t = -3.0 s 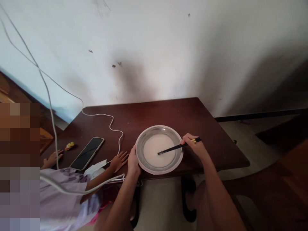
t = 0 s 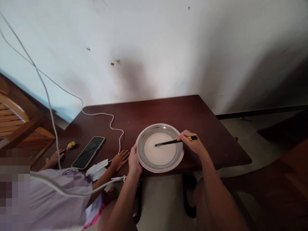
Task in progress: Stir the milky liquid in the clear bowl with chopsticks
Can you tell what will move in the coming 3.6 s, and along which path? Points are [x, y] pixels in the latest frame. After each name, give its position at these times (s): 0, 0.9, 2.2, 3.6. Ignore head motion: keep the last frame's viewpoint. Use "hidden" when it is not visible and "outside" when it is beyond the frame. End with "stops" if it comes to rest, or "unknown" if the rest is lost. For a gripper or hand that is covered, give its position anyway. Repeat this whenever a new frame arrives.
black chopsticks with gold bands: [176, 141] [185, 139] [177, 141] [178, 141]

